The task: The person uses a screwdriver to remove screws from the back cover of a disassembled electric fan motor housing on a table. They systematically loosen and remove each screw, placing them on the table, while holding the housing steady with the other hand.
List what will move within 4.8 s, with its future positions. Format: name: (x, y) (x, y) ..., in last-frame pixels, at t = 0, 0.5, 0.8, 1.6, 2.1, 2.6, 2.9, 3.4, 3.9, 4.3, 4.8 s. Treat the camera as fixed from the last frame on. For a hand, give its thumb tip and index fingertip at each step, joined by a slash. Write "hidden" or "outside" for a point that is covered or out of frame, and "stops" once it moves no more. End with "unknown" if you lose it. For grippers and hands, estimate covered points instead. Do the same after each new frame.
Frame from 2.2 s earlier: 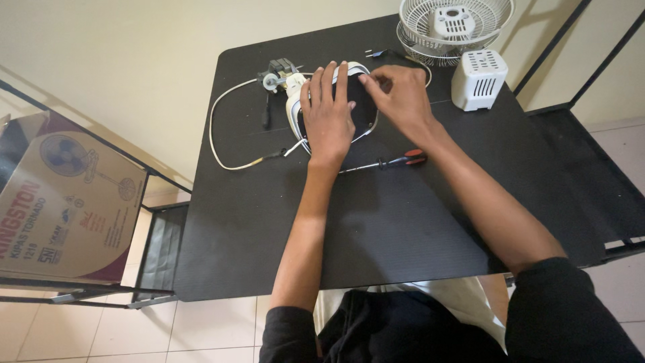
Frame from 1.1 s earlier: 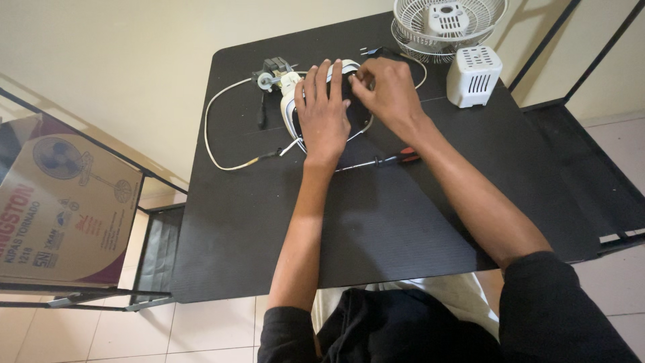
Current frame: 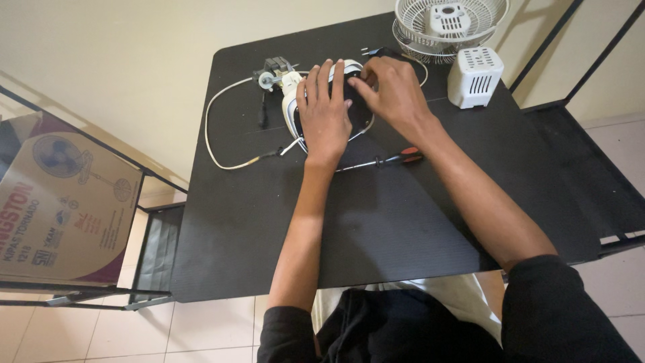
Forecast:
small metal screw: hidden hidden (218, 159) (218, 159) hidden hidden hidden (417, 123) (440, 128) (453, 131) (450, 127)
black plastic tube: hidden hidden hidden (406, 116) (406, 116) (406, 116) (406, 116) (406, 116) (406, 116) (406, 116) (426, 103)
left hand: (348, 103)/(339, 63) (350, 101)/(339, 60) (348, 102)/(340, 60) (269, 111)/(265, 95) (226, 167)/(218, 167) (225, 149)/(218, 153) (318, 140)/(315, 136) (405, 130)/(403, 120) (406, 164)/(408, 139) (403, 163)/(407, 144) (402, 163)/(406, 146)
right hand: (354, 82)/(366, 78) (357, 88)/(367, 86) (354, 94)/(364, 93) (316, 149)/(323, 149) (261, 209)/(267, 206) (283, 192)/(291, 186) (333, 154)/(328, 147) (404, 120)/(402, 133) (434, 125)/(435, 116) (436, 139)/(433, 131) (444, 123)/(440, 114)

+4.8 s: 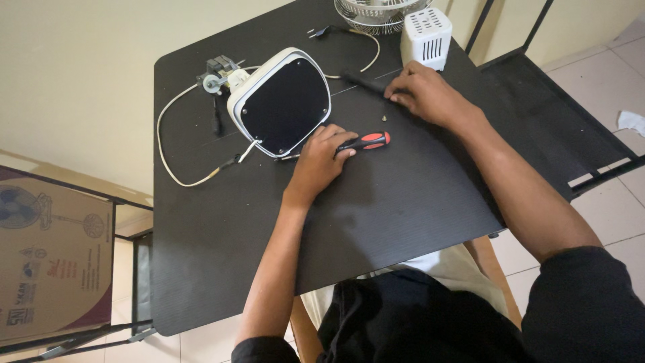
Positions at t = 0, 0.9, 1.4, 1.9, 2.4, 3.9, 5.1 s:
red and black screwdriver: (350, 145) (349, 144) (351, 146) (352, 145) (341, 132) (377, 117) (376, 122)
left hand: (355, 153)/(356, 134) (353, 154)/(349, 138) (346, 159)/(342, 142) (348, 151)/(343, 134) (335, 138)/(321, 103) (290, 130)/(244, 80) (288, 134)/(252, 78)
right hand: (393, 102)/(389, 94) (388, 107)/(387, 100) (392, 105)/(393, 98) (372, 109)/(369, 104) (353, 144)/(360, 149) (382, 118)/(383, 119) (378, 124)/(374, 122)

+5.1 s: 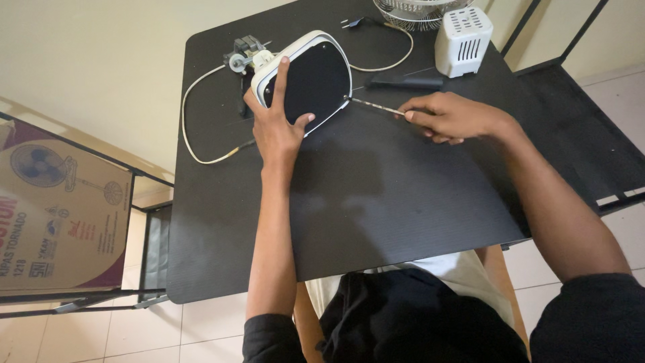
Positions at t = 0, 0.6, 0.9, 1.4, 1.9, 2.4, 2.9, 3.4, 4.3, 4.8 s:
red and black screwdriver: (407, 115) (396, 113) stops
left hand: (312, 121)/(284, 60) (308, 120)/(284, 57) (308, 120)/(283, 58) (306, 120)/(283, 57) (306, 117)/(284, 57) (306, 118)/(284, 56) (302, 117)/(277, 56) (299, 104)/(258, 73) stops
right hand: (405, 118)/(401, 117) (397, 127)/(396, 110) (403, 104)/(393, 104) (401, 116)/(393, 107) (399, 118)/(393, 105) (391, 120)/(387, 106) (397, 125)/(401, 104) (394, 120)/(409, 108) (389, 116)/(403, 112) (390, 116)/(401, 114)

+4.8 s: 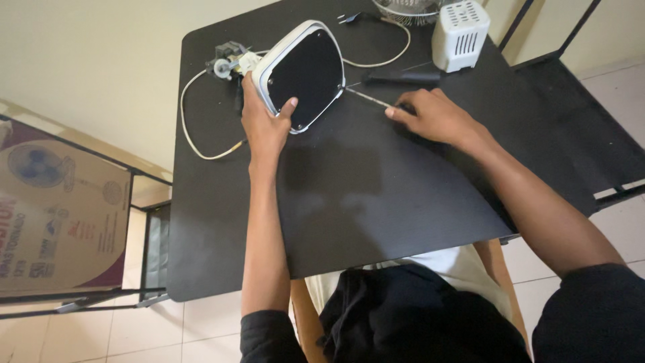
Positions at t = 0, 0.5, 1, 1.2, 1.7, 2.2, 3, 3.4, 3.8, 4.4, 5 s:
red and black screwdriver: (397, 108) (396, 106) (395, 110) (391, 113) (392, 111) (386, 105) (392, 113) (395, 111) (385, 119) stops
left hand: (296, 103)/(254, 71) (298, 104)/(255, 69) (294, 101)/(246, 58) (316, 70)/(288, 39) (328, 72)/(321, 19) (328, 74)/(321, 24) stops
right hand: (388, 114)/(399, 112) (396, 115)/(392, 99) (395, 125)/(393, 108) (389, 128)/(391, 109) (385, 126)/(385, 101) (402, 118)/(384, 98) (385, 121)/(397, 115) (391, 111)/(398, 115) (395, 130)/(386, 107) (379, 130)/(386, 117) (377, 133)/(389, 127)

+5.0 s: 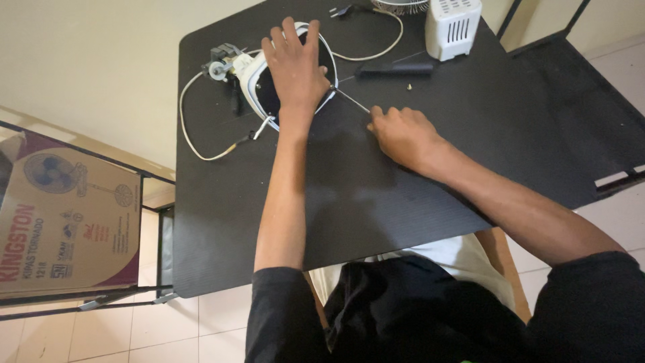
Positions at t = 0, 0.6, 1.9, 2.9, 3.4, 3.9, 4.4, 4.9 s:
white fan base with black bottom plate and motor: (287, 79) (286, 79) (284, 80) (284, 79) (285, 78) (283, 83) (285, 93) (296, 127)
red and black screwdriver: (375, 116) (381, 104) (382, 109) (390, 98) (391, 103) (390, 111) (393, 114) (402, 125)
left hand: (321, 71)/(310, 22) (317, 94)/(315, 48) (304, 91)/(316, 57) (304, 92)/(284, 31) (307, 91)/(284, 31) (278, 84)/(259, 57) (281, 96)/(253, 78) (292, 131)/(273, 98)
right hand: (370, 127)/(382, 120) (379, 112)/(379, 100) (378, 121)/(377, 116) (385, 115)/(403, 101) (379, 110)/(403, 110) (381, 124)/(395, 113) (385, 128)/(403, 114) (400, 140)/(411, 118)

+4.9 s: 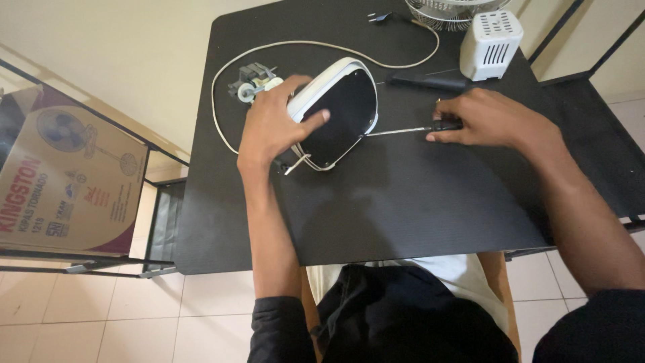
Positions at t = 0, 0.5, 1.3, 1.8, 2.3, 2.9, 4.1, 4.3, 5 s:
white fan base with black bottom plate and motor: (331, 114) (325, 108) (328, 103) (328, 102) (328, 99) (329, 96) (294, 109) stops
red and black screwdriver: (433, 127) (439, 130) (444, 128) (443, 127) (440, 126) (433, 119) (400, 125) stops
left hand: (327, 118)/(312, 81) (362, 96)/(349, 57) (355, 94)/(355, 50) (354, 95)/(353, 50) (353, 88)/(351, 46) (351, 91)/(350, 46) (317, 90)/(305, 53) (316, 90)/(303, 49) (316, 97)/(310, 51)
right hand: (430, 143)/(443, 122) (437, 139)/(442, 132) (441, 133)/(444, 129) (439, 132)/(442, 129) (437, 129)/(438, 131) (428, 133)/(439, 120) (392, 134)/(397, 122) (390, 139)/(394, 123) (405, 133)/(393, 122)

